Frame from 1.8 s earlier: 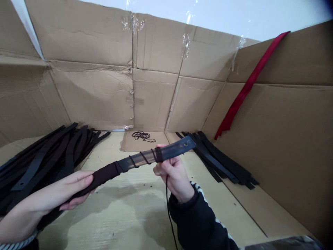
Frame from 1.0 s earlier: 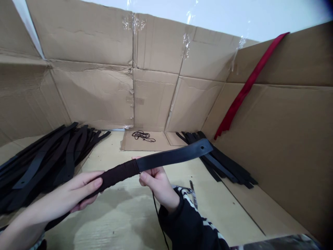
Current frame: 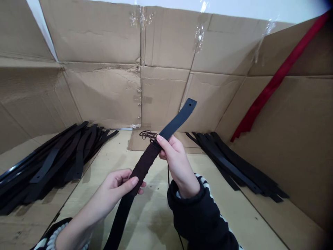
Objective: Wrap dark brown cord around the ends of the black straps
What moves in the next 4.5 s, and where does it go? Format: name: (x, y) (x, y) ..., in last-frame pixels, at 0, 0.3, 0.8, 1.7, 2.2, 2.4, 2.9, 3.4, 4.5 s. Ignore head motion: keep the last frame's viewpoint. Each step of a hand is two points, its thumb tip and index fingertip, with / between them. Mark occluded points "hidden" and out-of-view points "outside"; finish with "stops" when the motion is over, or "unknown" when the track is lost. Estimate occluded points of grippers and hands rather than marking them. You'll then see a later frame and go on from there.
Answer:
curved black strap with hole: (143, 167) (145, 162) (150, 158) (152, 163) (153, 165) (153, 165) (149, 166) stops
dark brown cord: (149, 154) (150, 152) (154, 149) (156, 153) (157, 154) (156, 155) (152, 156) (152, 155) (152, 158)
left hand: (142, 177)/(144, 181) (146, 177)/(140, 177) (149, 169)/(142, 178) (153, 173)/(152, 173) (154, 177)/(141, 177) (152, 171)/(154, 171) (157, 178)/(144, 172) (156, 172)/(150, 172) (152, 172)/(158, 176)
right hand: (156, 135)/(159, 144) (155, 134)/(156, 142) (158, 131)/(158, 140) (160, 134)/(160, 146) (160, 134)/(160, 145) (159, 137)/(161, 148) (154, 138)/(156, 148) (153, 138)/(155, 149) (151, 141)/(154, 151)

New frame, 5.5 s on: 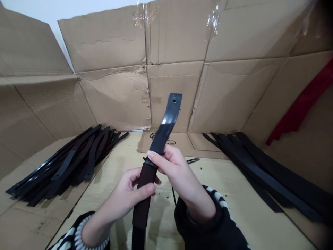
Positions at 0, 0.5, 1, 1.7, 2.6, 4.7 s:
curved black strap with hole: (145, 183) (140, 182) (140, 186) (142, 185) (137, 192) hidden
dark brown cord: (148, 172) (143, 172) (143, 171) (145, 172) (140, 181) (101, 224)
left hand: (156, 185)/(155, 187) (151, 180)/(144, 179) (154, 177)/(147, 179) (152, 183)/(146, 180) (149, 166)/(150, 170) unknown
right hand: (145, 151)/(151, 160) (141, 151)/(145, 160) (142, 152)/(146, 159) (142, 153)/(147, 160) (140, 156)/(142, 163) (115, 219)/(118, 211)

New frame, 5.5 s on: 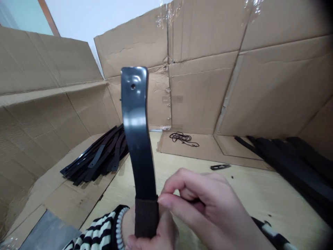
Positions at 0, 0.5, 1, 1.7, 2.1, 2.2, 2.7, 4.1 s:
curved black strap with hole: hidden (156, 229) (162, 184) (166, 190) (165, 178) (165, 181) (166, 188) (168, 184)
dark brown cord: (148, 211) (157, 220) (167, 177) (172, 180) (168, 169) (167, 171) (171, 176) (171, 171)
right hand: (156, 194)/(159, 200) (162, 217)/(142, 199) (171, 165)/(170, 162) (177, 169)/(166, 159) (173, 159)/(174, 166) (174, 162)/(174, 169) (174, 166)/(165, 147) (172, 156)/(174, 162)

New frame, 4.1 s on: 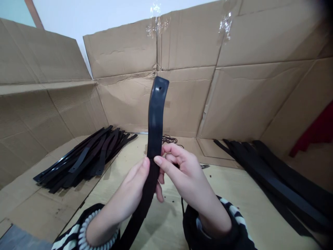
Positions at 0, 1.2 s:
left hand: (148, 152)/(164, 173) (163, 157)/(162, 172)

